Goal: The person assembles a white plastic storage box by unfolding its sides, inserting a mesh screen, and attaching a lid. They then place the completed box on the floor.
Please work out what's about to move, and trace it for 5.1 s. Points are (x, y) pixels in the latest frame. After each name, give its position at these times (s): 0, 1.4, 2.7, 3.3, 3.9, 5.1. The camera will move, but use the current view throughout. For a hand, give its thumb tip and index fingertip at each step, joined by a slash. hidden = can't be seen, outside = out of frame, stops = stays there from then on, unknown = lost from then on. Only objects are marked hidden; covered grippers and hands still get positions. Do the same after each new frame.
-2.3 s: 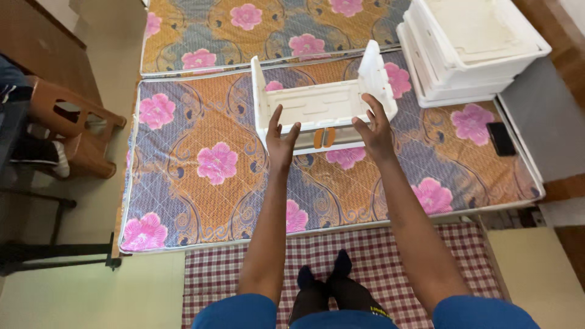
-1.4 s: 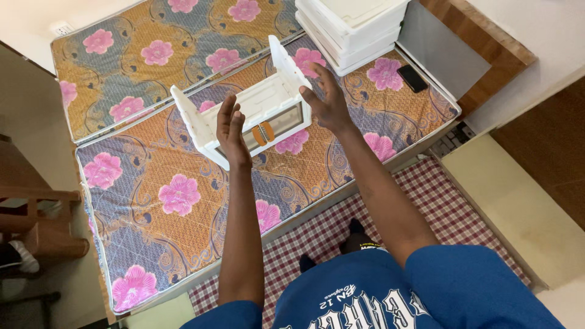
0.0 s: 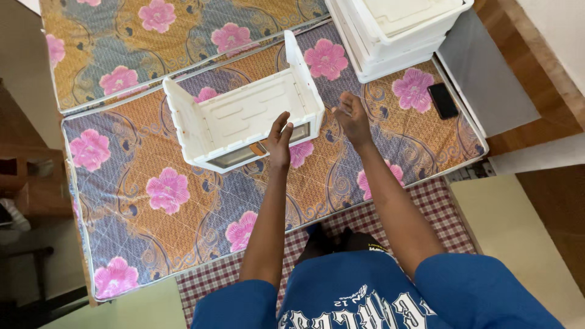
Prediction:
left hand: (291, 123)/(287, 112) (316, 128)/(302, 110) (264, 128)/(256, 114) (271, 156)/(267, 140) (282, 195)/(275, 174) (158, 168)/(167, 151)
right hand: (335, 110)/(343, 94) (325, 123)/(329, 103) (313, 110)/(322, 92) (353, 122)/(353, 106) (353, 160)/(352, 140) (250, 132)/(256, 119)

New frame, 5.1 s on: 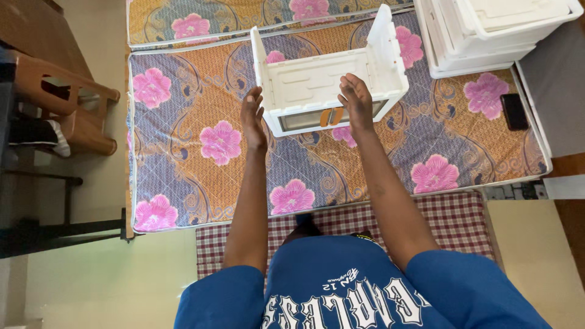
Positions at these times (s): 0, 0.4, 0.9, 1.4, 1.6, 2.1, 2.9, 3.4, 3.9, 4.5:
left hand: (251, 100)/(255, 88) (250, 106)/(256, 101) (253, 102)/(257, 100) (255, 97)/(260, 95) (261, 90)/(265, 87) (275, 73)/(282, 65) (276, 49)/(288, 43) (274, 61)/(290, 60) (280, 91)/(295, 101) (284, 111)/(295, 121)
right hand: (345, 85)/(348, 76) (306, 103)/(312, 94) (297, 117)/(302, 98) (293, 113)/(299, 93) (296, 101)/(305, 81) (325, 78)/(341, 61) (376, 39)/(374, 36) (368, 43)/(356, 52) (359, 71)/(348, 83) (353, 94)/(350, 109)

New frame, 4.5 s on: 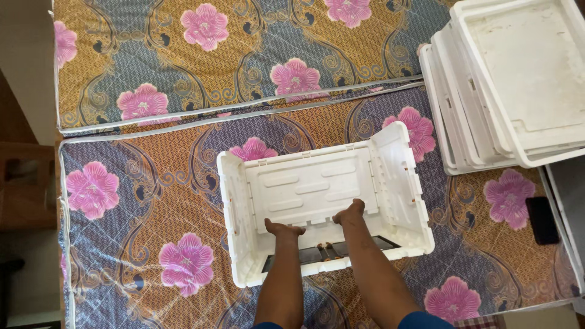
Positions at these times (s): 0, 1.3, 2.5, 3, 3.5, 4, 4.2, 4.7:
white foldable storage box: (322, 201) (328, 205) (331, 213) (333, 202) (332, 200) (333, 201) (331, 208) (315, 212)
left hand: (267, 223)/(281, 227) (277, 214)/(284, 217) (236, 180)/(229, 172) (232, 194)/(223, 174) (235, 191)/(228, 172) (240, 190)/(228, 176) (238, 188)/(221, 176) (276, 177)/(264, 157)
right hand: (355, 201)/(350, 212) (353, 200)/(349, 208) (314, 176)/(315, 148) (314, 160)/(314, 130) (310, 159)/(312, 128) (317, 162)/(313, 132) (315, 166)/(310, 136) (354, 158)/(367, 131)

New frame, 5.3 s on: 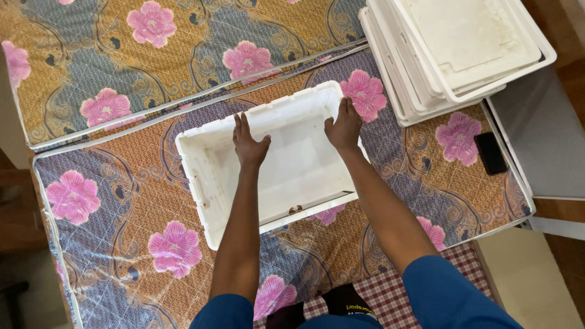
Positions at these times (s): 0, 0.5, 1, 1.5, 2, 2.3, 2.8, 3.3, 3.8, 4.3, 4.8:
white foldable storage box: (274, 163) (282, 160) (288, 153) (270, 152) stops
left hand: (269, 139)/(242, 114) (230, 158)/(201, 142) (215, 180)/(186, 167) (210, 173)/(197, 162) (205, 211)/(213, 176) (269, 233)/(278, 195) (349, 282)/(354, 233) outside/(460, 274) outside/(527, 301) (553, 295)/(529, 236) (554, 183)/(526, 143)
right hand: (332, 119)/(346, 98) (343, 123)/(358, 105) (348, 131)/(362, 121) (342, 128)/(361, 113) (371, 159)/(373, 142) (414, 204)/(413, 178) (500, 319)/(499, 278) outside outside outside outside

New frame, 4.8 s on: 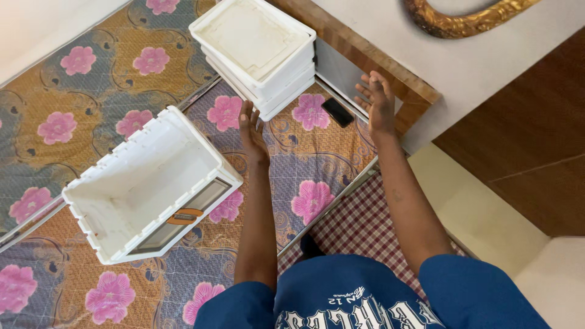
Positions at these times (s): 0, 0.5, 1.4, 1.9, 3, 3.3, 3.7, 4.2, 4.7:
white rectangular rim frame: (252, 38) (252, 38) (252, 38) (260, 25) (243, 17) (243, 13) (250, 34) (248, 79) (230, 139)
left hand: (243, 119)/(245, 103) (239, 93)/(239, 82) (236, 78)/(236, 76) (231, 79)/(232, 77) (217, 79)/(217, 76) (203, 68)/(209, 66) (221, 91)/(214, 87) (235, 140)/(217, 129) (240, 210)/(224, 203)
right hand: (375, 80)/(371, 74) (345, 51)/(339, 52) (290, 62)/(284, 73) (274, 68)/(274, 71) (298, 50)/(294, 54) (314, 49)/(306, 51) (329, 70)/(320, 68) (350, 112)/(338, 102) (337, 167)/(336, 149)

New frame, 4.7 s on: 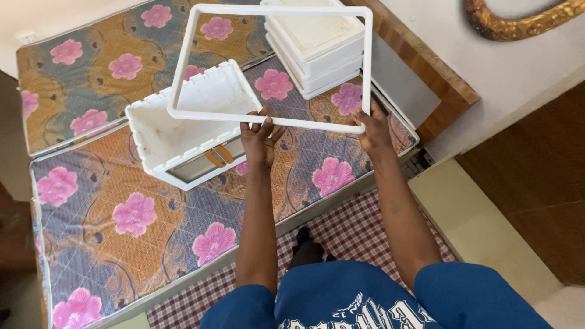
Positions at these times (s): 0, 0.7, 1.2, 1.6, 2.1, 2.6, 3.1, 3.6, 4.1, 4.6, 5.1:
white rectangular rim frame: (274, 67) (219, 95) (184, 109) (186, 112) (182, 110) (185, 114) (185, 116) (187, 115) (186, 112) (187, 114) (182, 115)
left hand: (268, 120)/(256, 114) (160, 156)/(139, 150) (111, 172)/(102, 169) (125, 180)/(119, 180) (139, 176)/(132, 175) (143, 179)/(138, 178) (146, 180)/(141, 178) (151, 177)/(149, 177) (153, 174)/(147, 177) (156, 176)/(149, 177) (160, 174)/(138, 179)
right hand: (356, 108)/(359, 96) (305, 127)/(309, 112) (270, 131)/(273, 116) (268, 121)/(271, 109) (257, 110)/(258, 97) (257, 116)/(258, 103) (258, 115)/(260, 103) (259, 117)/(261, 113) (261, 117)/(264, 112) (262, 120)/(264, 114) (248, 132)/(265, 116)

